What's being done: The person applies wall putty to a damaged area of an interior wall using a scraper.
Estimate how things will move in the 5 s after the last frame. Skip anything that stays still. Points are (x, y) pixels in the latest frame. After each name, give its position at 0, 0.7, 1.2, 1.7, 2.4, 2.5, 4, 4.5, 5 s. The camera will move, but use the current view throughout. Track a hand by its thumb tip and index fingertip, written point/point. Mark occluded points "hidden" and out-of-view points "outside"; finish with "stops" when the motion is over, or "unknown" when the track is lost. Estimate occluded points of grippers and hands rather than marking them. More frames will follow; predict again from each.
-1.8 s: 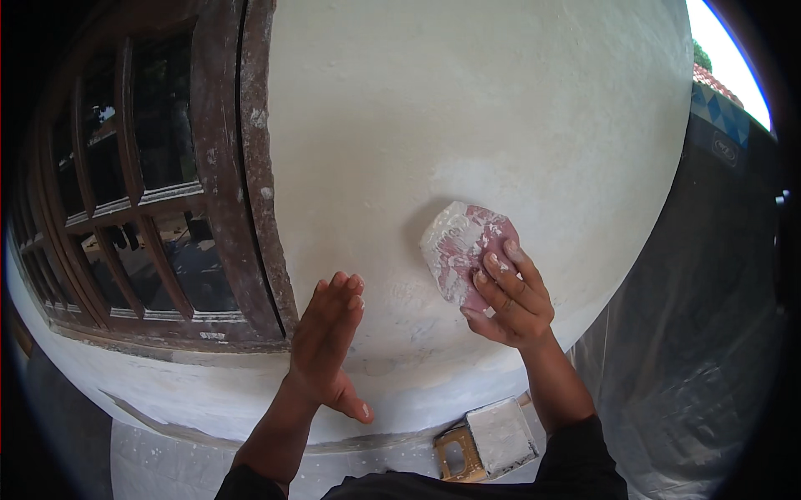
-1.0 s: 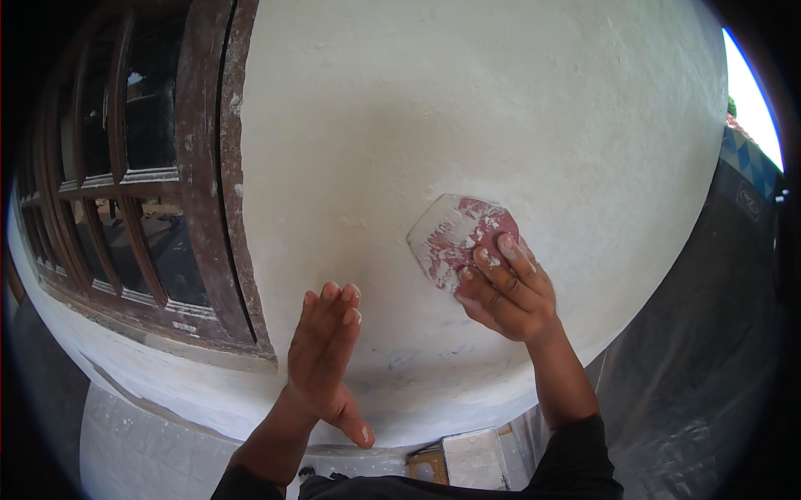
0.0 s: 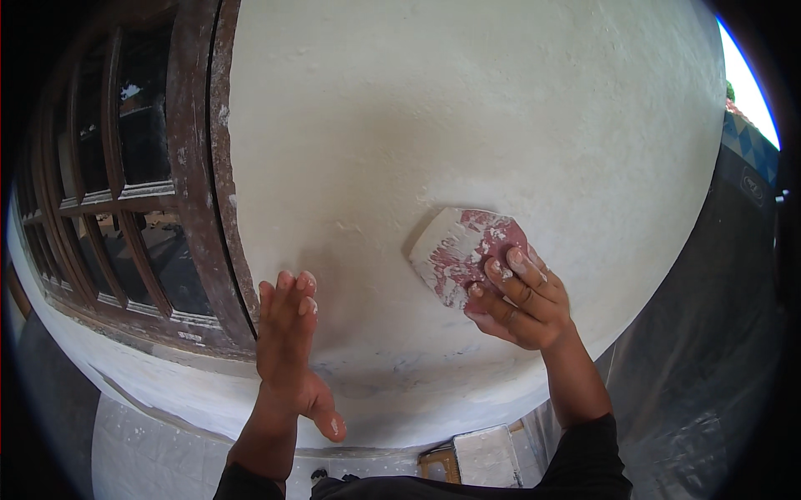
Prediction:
red plastic putty scraper: (468, 256) (482, 234) (478, 202) (512, 205) (471, 226) (458, 226) (449, 268) (431, 261) (465, 270)
right hand: (476, 303)/(475, 292) (533, 235)/(534, 217) (530, 210)/(526, 199) (551, 204)/(547, 199) (535, 233)/(533, 220) (520, 230)/(520, 217) (493, 273)/(495, 262) (479, 271)/(481, 258) (499, 276)/(500, 267)

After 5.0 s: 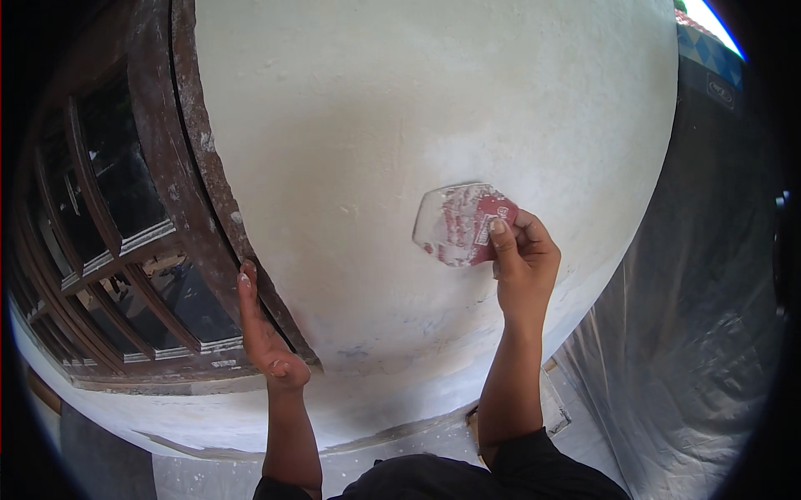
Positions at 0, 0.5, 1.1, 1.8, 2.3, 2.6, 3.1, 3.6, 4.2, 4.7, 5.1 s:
red plastic putty scraper: (464, 224) (468, 212) (416, 195) (430, 208) (441, 210) (393, 217) (415, 222) (428, 220) (404, 223) (415, 233) (436, 231)
right hand: (497, 221)/(495, 213) (496, 212)/(496, 204) (462, 192)/(462, 180) (474, 199)/(470, 192) (479, 208)/(479, 198) (445, 214)/(445, 199) (457, 218)/(457, 205) (467, 219)/(469, 205) (451, 220)/(451, 207) (454, 230)/(454, 212) (472, 229)/(473, 214)

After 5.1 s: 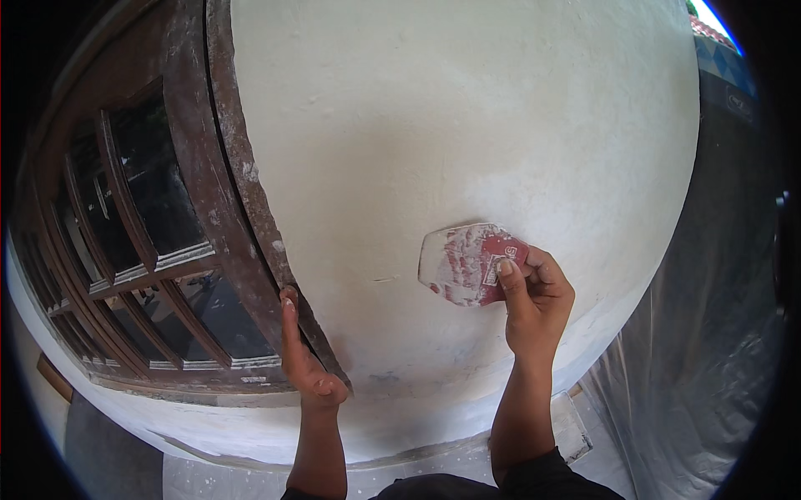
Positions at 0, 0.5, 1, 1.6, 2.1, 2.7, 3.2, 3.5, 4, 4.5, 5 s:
red plastic putty scraper: (471, 264) (488, 262) (437, 275) (518, 238) (516, 243) (494, 247) (524, 261) (504, 267) (480, 399) (541, 432) (589, 443)
right hand: (505, 263)/(506, 247) (517, 257)/(515, 246) (479, 271)/(479, 255) (551, 236)/(546, 227) (546, 241)/(542, 231) (530, 247)/(526, 237) (546, 263)/(543, 254) (534, 267)/(530, 258) (505, 397)/(503, 390) (557, 434)/(551, 426) (599, 441)/(595, 440)

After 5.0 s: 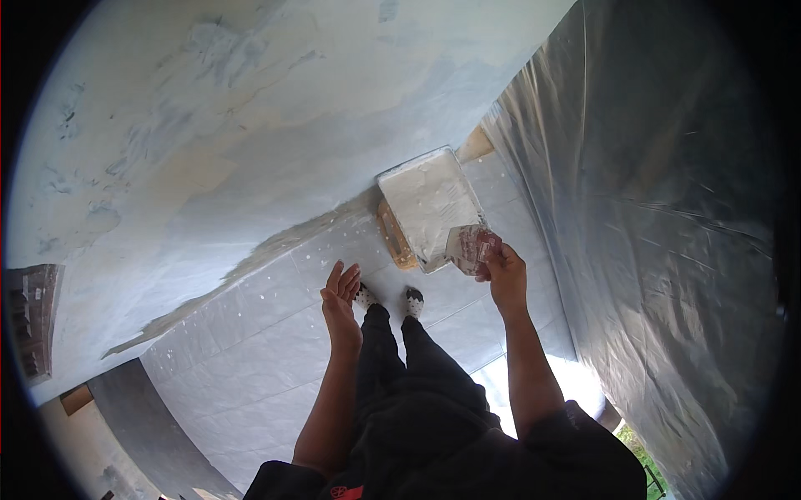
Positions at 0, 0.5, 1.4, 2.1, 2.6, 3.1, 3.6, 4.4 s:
red plastic putty scraper: (472, 249) (426, 244) (425, 236) (427, 250) (428, 249) (429, 248) (432, 259) (432, 230)
left hand: (319, 290)/(343, 264) (382, 252)/(398, 258) (383, 252)/(406, 259) stops
right hand: (487, 250)/(483, 246) (432, 242)/(435, 240) (431, 235)/(432, 232) (438, 243)/(440, 241) (442, 241)/(443, 239) (441, 240)/(442, 239) (444, 250)/(446, 249) (437, 230)/(439, 227)

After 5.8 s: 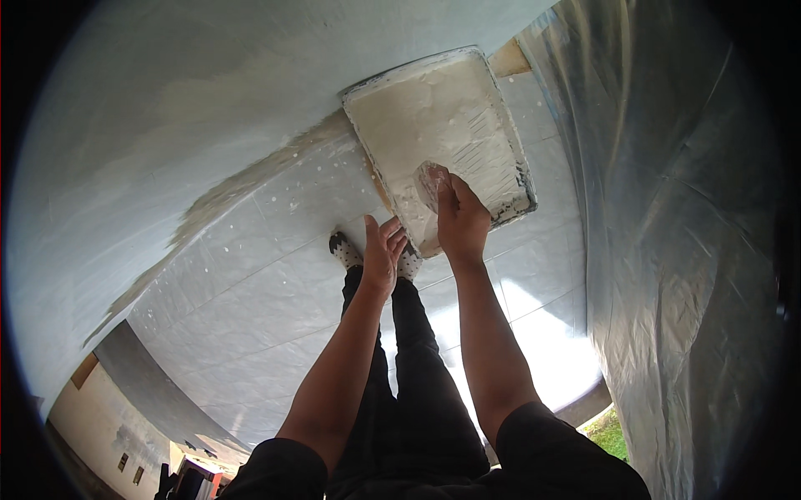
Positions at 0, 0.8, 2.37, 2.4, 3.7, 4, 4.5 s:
red plastic putty scraper: (432, 187) (420, 200) (419, 206) (415, 212) (432, 231) (399, 267) (429, 223)
right hand: (440, 189)/(442, 179) (437, 191)/(440, 180) (442, 201)/(445, 189) (438, 203)/(440, 192) (436, 254)/(433, 248) (418, 284)/(414, 279) (450, 224)/(450, 213)

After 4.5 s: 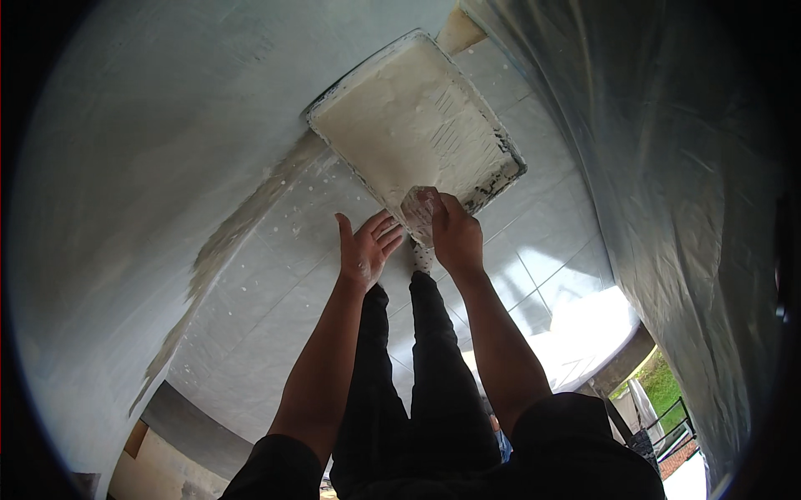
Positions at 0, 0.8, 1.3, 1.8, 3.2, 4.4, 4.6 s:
red plastic putty scraper: (421, 214) (419, 187) (409, 197) (426, 185) hidden hidden hidden
left hand: (333, 215)/(389, 212) (333, 219)/(389, 213) (333, 222)/(387, 214) (331, 236)/(375, 225) unknown
right hand: (440, 209)/(439, 198) (440, 174)/(436, 172) (427, 183)/(426, 178) (447, 178)/(438, 172) unknown

